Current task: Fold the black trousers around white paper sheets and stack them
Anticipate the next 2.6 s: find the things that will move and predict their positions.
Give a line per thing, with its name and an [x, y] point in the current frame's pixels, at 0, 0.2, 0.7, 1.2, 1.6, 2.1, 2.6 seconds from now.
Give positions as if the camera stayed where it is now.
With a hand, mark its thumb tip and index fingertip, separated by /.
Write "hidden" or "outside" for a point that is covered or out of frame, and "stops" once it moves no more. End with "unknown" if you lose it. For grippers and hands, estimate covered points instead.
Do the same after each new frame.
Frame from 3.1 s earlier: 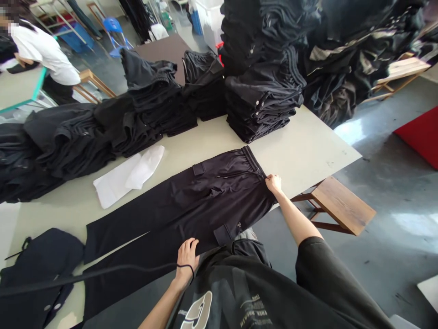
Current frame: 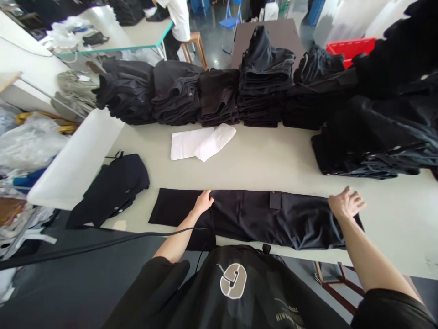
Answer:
black cargo trousers: [253, 216] [252, 216] [250, 218] [243, 215] [242, 217] [242, 219] [238, 218]
left hand: [210, 197]/[211, 191] [209, 204]/[205, 194] [182, 224]/[182, 218] [155, 201]/[155, 200] [157, 209]/[158, 208] [153, 213]/[152, 214] [153, 212]/[152, 214]
right hand: [332, 195]/[344, 188] [281, 193]/[278, 187] [253, 204]/[252, 194] [247, 210]/[243, 201] [252, 238]/[247, 228] [289, 245]/[282, 237] [282, 237]/[279, 234]

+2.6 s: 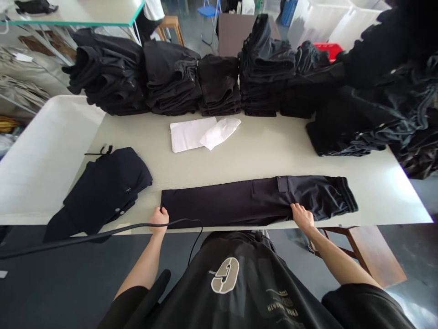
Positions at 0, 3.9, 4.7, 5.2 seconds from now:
white paper sheet: [220, 133] [220, 133] [218, 131] [224, 175]
left hand: [163, 208]/[162, 210] [167, 190]/[165, 192] [208, 134]/[206, 136] [225, 153]/[226, 153]
right hand: [296, 211]/[292, 210] [288, 190]/[293, 183] [269, 196]/[265, 194] [245, 156]/[241, 139]

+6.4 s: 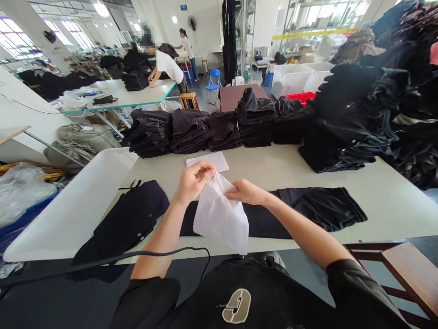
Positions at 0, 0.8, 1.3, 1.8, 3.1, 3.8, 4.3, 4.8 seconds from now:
white paper sheet: [220, 215] [220, 200] [233, 207] [246, 219] [245, 210] stops
left hand: [216, 170]/[214, 171] [200, 173]/[198, 183] [207, 192]/[203, 202] [220, 212]/[219, 221] [229, 226]/[227, 228] [228, 229]/[226, 232] [218, 227]/[218, 230] [249, 214]/[250, 205]
right hand: [223, 195]/[237, 195] [248, 190]/[252, 194] [258, 196]/[258, 197] [267, 199]/[267, 205] [269, 211]/[270, 213] [266, 208]/[265, 202] [254, 211]/[253, 203] [253, 209]/[251, 201]

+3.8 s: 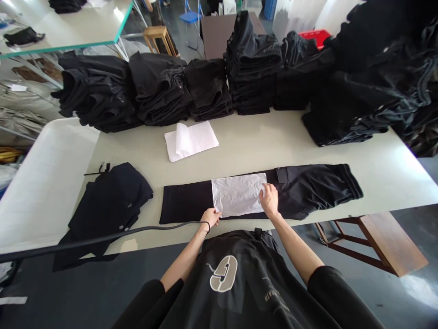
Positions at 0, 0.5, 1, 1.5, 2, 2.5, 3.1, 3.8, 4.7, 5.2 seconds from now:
black cargo trousers: [275, 190] [275, 190] [275, 190] [275, 190] [272, 191] [284, 193] [284, 193] [285, 192] [280, 194] [281, 196]
left hand: [220, 213]/[218, 217] [209, 212]/[209, 216] [242, 197]/[243, 186] [201, 196]/[198, 187] [171, 203]/[169, 204] [229, 188]/[229, 185] [234, 201]/[237, 196] [233, 194]/[230, 183] [266, 198]/[268, 186] [269, 200]/[271, 185]
right hand: [261, 191]/[260, 185] [248, 194]/[246, 184] [246, 192]/[244, 182] [257, 186]/[259, 176] [255, 197]/[251, 190] [269, 188]/[261, 192] [270, 202]/[269, 198] [256, 190]/[256, 180] [350, 185]/[351, 183] [339, 185]/[339, 185]

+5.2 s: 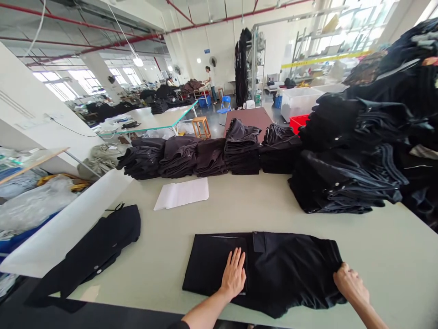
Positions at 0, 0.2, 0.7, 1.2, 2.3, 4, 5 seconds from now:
black cargo trousers: [266, 270] [263, 267] [264, 265] [221, 262] [230, 259] [228, 263] [279, 229]
right hand: [337, 270]/[340, 271] [335, 270]/[340, 266] [316, 245]/[314, 247] [229, 285]/[224, 274] [270, 292]/[268, 280] [251, 265]/[256, 255] [372, 224]/[359, 219]

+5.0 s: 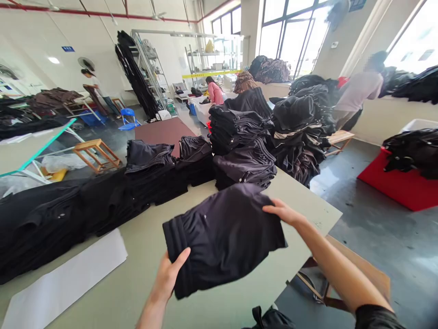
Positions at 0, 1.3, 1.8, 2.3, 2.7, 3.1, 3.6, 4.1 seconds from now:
black cargo trousers: [224, 236] [243, 164] [243, 164] hidden hidden hidden hidden hidden
black trousers with drawstring: [1, 318] [1, 318] [1, 318] [1, 318] outside outside outside hidden
left hand: [188, 249]/[188, 242] [197, 279]/[194, 280] unknown
right hand: [261, 209]/[257, 207] [250, 183]/[244, 182] outside unknown

